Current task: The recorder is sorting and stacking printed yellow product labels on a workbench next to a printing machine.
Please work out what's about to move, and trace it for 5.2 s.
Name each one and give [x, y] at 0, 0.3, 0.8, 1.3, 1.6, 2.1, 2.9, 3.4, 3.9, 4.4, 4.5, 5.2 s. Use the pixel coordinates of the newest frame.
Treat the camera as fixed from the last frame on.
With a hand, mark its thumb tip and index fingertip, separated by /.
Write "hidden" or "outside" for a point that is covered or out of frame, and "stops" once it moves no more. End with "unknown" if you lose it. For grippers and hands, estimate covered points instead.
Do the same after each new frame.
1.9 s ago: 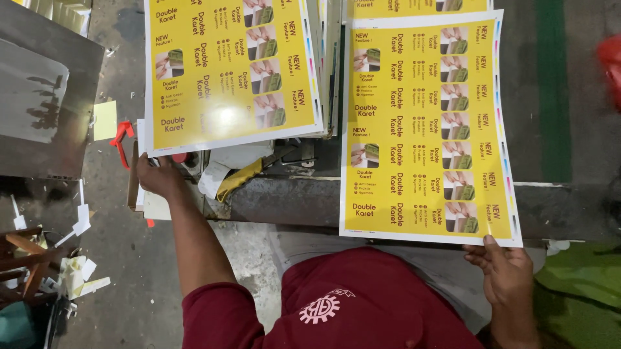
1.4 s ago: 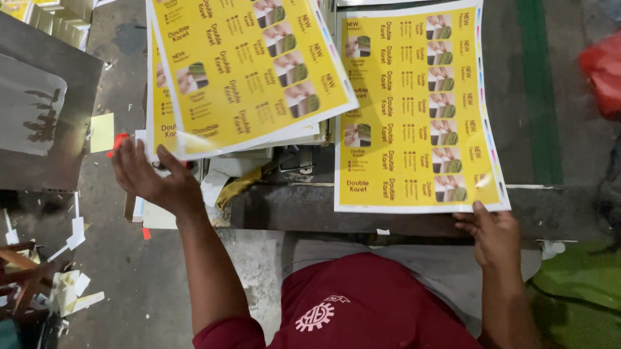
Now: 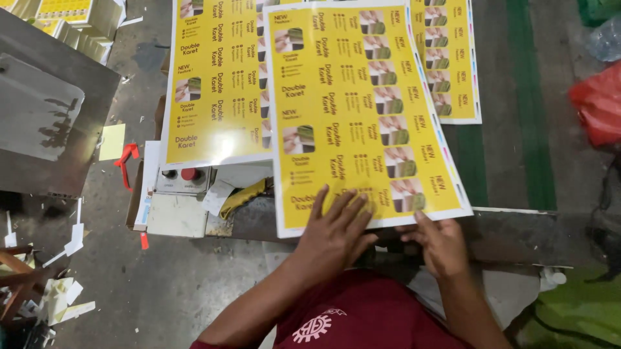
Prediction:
yellow printed label sheet: [361, 116] [408, 141] [430, 143] [421, 129] [420, 119] [409, 26] [409, 26] [409, 26] [409, 26] [409, 26] [409, 26] hidden
yellow printed label sheet: [219, 76] [219, 76] [219, 76] [219, 76] [269, 90] [262, 88] [377, 138] [430, 164] [413, 161] [410, 124] [410, 115] [444, 71]
yellow printed label sheet: hidden hidden hidden hidden hidden hidden [240, 78] [240, 78] [256, 97] [255, 101] [254, 101] [326, 132]
left hand: [376, 233]/[369, 210] [307, 168]/[292, 145] [278, 172]/[277, 154] [281, 171]/[282, 154] [281, 171]/[281, 155] [280, 174]/[283, 157] [319, 167]/[317, 153] [275, 181]/[269, 156] [268, 178]/[267, 159] [274, 177]/[271, 161] [274, 177]/[271, 162] [382, 232]/[382, 208]
right hand: [419, 215]/[417, 207] [461, 241]/[458, 235] [477, 255]/[473, 250] [453, 229]/[453, 228] [450, 204]/[450, 199] [459, 190]/[456, 182] [451, 218]/[445, 209] [488, 251]/[479, 253] [475, 258]/[471, 250] [462, 202]/[463, 194] [464, 197]/[465, 190] [390, 224]/[386, 214]

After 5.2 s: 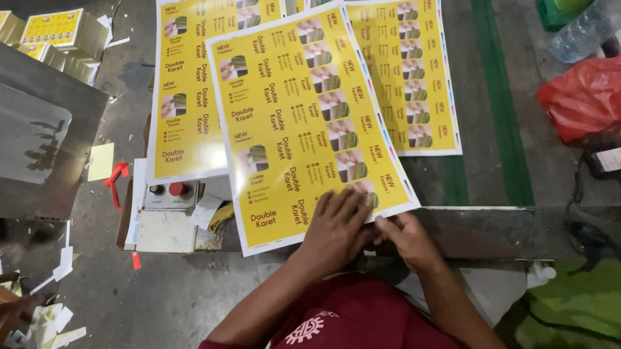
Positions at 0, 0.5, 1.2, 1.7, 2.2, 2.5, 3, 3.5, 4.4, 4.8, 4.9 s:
yellow printed label sheet: [307, 128] [371, 146] [402, 156] [389, 137] [383, 42] [383, 42] [383, 42] [383, 42] [383, 42] [383, 42] hidden
yellow printed label sheet: [189, 92] [189, 92] [235, 112] [238, 115] [253, 115] [302, 124] [361, 142] [411, 155] [393, 149] [384, 52] [384, 52]
yellow printed label sheet: hidden hidden hidden [170, 132] [170, 132] [170, 132] [170, 132] [170, 132] [243, 114] [242, 117] [250, 122]
left hand: [372, 228]/[371, 204] [282, 176]/[273, 154] [254, 175]/[254, 159] [267, 174]/[267, 165] [291, 189]/[295, 178] [366, 211]/[365, 198] [300, 173]/[285, 151] [267, 184]/[264, 159] [269, 184]/[270, 165] [276, 183]/[280, 171] [292, 192]/[299, 178]
right hand: [380, 221]/[376, 211] [458, 236]/[455, 224] [469, 261]/[467, 251] [447, 234]/[446, 228] [431, 230]/[428, 216] [381, 220]/[378, 204] [452, 230]/[449, 223] [479, 249]/[475, 244] [454, 251]/[451, 247] [454, 230]/[458, 219] [446, 235]/[448, 220]

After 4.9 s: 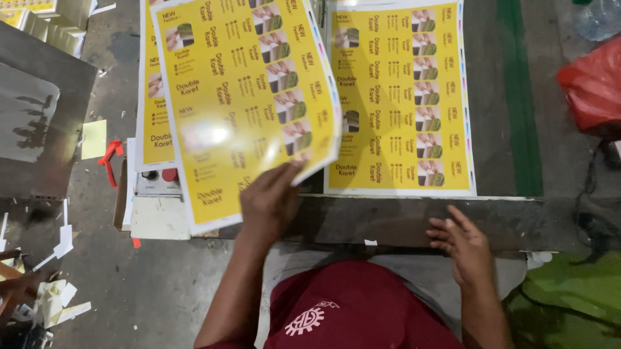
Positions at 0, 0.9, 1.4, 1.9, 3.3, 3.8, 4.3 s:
yellow printed label sheet: [247, 109] [402, 141] [419, 155] [412, 150] [392, 23] stops
yellow printed label sheet: [155, 111] [155, 111] [223, 86] [236, 99] [307, 123] [380, 129] [417, 147]
left hand: [293, 181]/[300, 167] [275, 156]/[260, 136] [259, 161]/[255, 146] [269, 165]/[266, 155] [385, 226]/[382, 208] [271, 157]/[260, 139] [263, 169]/[261, 151]
right hand: [450, 224]/[452, 209] [471, 237]/[469, 231] [477, 253]/[472, 250] [470, 251]/[464, 247] [389, 216]/[385, 203] [461, 234]/[455, 231] [476, 253]/[472, 244]

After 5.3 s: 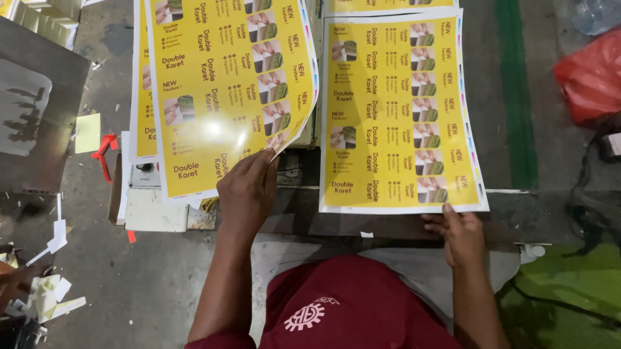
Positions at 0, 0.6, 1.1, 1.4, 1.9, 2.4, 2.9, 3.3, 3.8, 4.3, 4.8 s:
yellow printed label sheet: [397, 111] [395, 8] [395, 8] [395, 8] [395, 8] [395, 8] [395, 8] hidden hidden hidden hidden
yellow printed label sheet: [231, 92] [290, 112] [377, 116] [413, 135] [415, 143] [400, 136] [388, 19] stops
yellow printed label sheet: [144, 107] [144, 107] [144, 107] [144, 107] [243, 81] [234, 88] [228, 91] [288, 128] [355, 128] [415, 131] [406, 130]
yellow printed label sheet: hidden hidden hidden hidden [149, 98] [149, 98] [149, 98] [149, 98] [149, 98] [149, 98] [232, 80]
left hand: [273, 158]/[274, 149] [373, 202]/[370, 186] [296, 159]/[285, 137] [283, 162]/[246, 129] [261, 154]/[260, 138] [262, 157]/[261, 144] [266, 163]/[266, 153] [367, 198]/[368, 180] [291, 155]/[280, 134] [256, 161]/[252, 140] [260, 154]/[257, 146]
right hand: [449, 208]/[446, 203] [387, 214]/[383, 199] [454, 218]/[454, 211] [468, 233]/[462, 231] [461, 246]/[456, 242] [447, 237]/[441, 235] [453, 220]/[454, 210] [388, 217]/[389, 194] [444, 214]/[440, 204] [471, 234]/[468, 227] [464, 240]/[460, 238]

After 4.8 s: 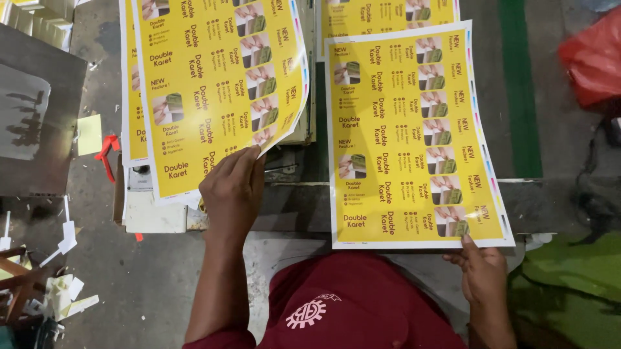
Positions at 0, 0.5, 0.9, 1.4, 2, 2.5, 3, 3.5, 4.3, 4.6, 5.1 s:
yellow printed label sheet: [409, 138] [393, 136] [374, 124] [374, 124] [374, 124] [374, 124] [374, 124] hidden hidden hidden hidden
yellow printed label sheet: [221, 89] [219, 99] [210, 113] [283, 131] [379, 133] [420, 144] [408, 149] [396, 121] [389, 26] stops
yellow printed label sheet: [132, 107] [132, 107] [132, 107] [132, 107] [132, 107] [204, 100] [222, 109] [214, 120] [299, 134] [355, 135] [417, 148]
left hand: [258, 156]/[255, 149] [261, 162]/[259, 152] [268, 174]/[272, 165] [375, 217]/[373, 206] [272, 150]/[258, 129] [252, 161]/[250, 147] [262, 164]/[260, 155] [264, 163]/[266, 155] [393, 235]/[388, 210] [297, 164]/[290, 142] [259, 168]/[253, 145]
right hand: [469, 239]/[465, 236] [458, 232]/[454, 230] [469, 212]/[466, 204] [390, 218]/[383, 205] [468, 228]/[465, 225] [481, 250]/[477, 242] [465, 257]/[461, 250] [455, 219]/[453, 212] [408, 212]/[404, 200] [453, 225]/[450, 220] [483, 251]/[478, 244]

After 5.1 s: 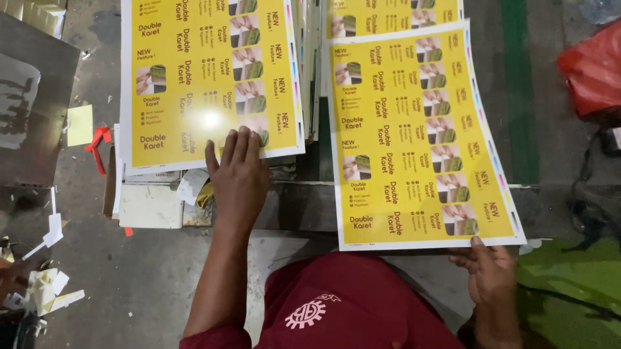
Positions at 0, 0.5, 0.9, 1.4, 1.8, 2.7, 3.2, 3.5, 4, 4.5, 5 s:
yellow printed label sheet: [417, 138] [411, 136] [399, 133] [395, 98] [388, 15] [388, 15] [388, 15] [388, 15] hidden hidden hidden
yellow printed label sheet: [211, 74] [226, 85] [222, 86] [214, 93] [262, 108] [404, 135] [411, 138] [404, 135] [393, 114] [400, 87] [400, 87]
yellow printed label sheet: hidden [130, 101] [130, 101] [130, 101] [130, 101] [130, 101] [223, 93] [229, 93] [226, 97] [247, 114] [317, 120]
left hand: [259, 158]/[253, 135] [262, 154]/[263, 139] [267, 155]/[264, 144] [266, 154]/[268, 146] [350, 190]/[351, 174] [285, 157]/[250, 125] [268, 154]/[264, 137] [276, 160]/[275, 145] [282, 157]/[284, 150] [327, 189]/[325, 177] [352, 206]/[345, 176]
right hand: [478, 242]/[473, 236] [469, 242]/[465, 238] [457, 240]/[454, 238] [456, 203]/[460, 192] [398, 213]/[398, 192] [471, 237]/[467, 231] [469, 242]/[465, 237] [462, 242]/[457, 239] [447, 215]/[448, 211] [430, 215]/[429, 198] [426, 208]/[427, 193]

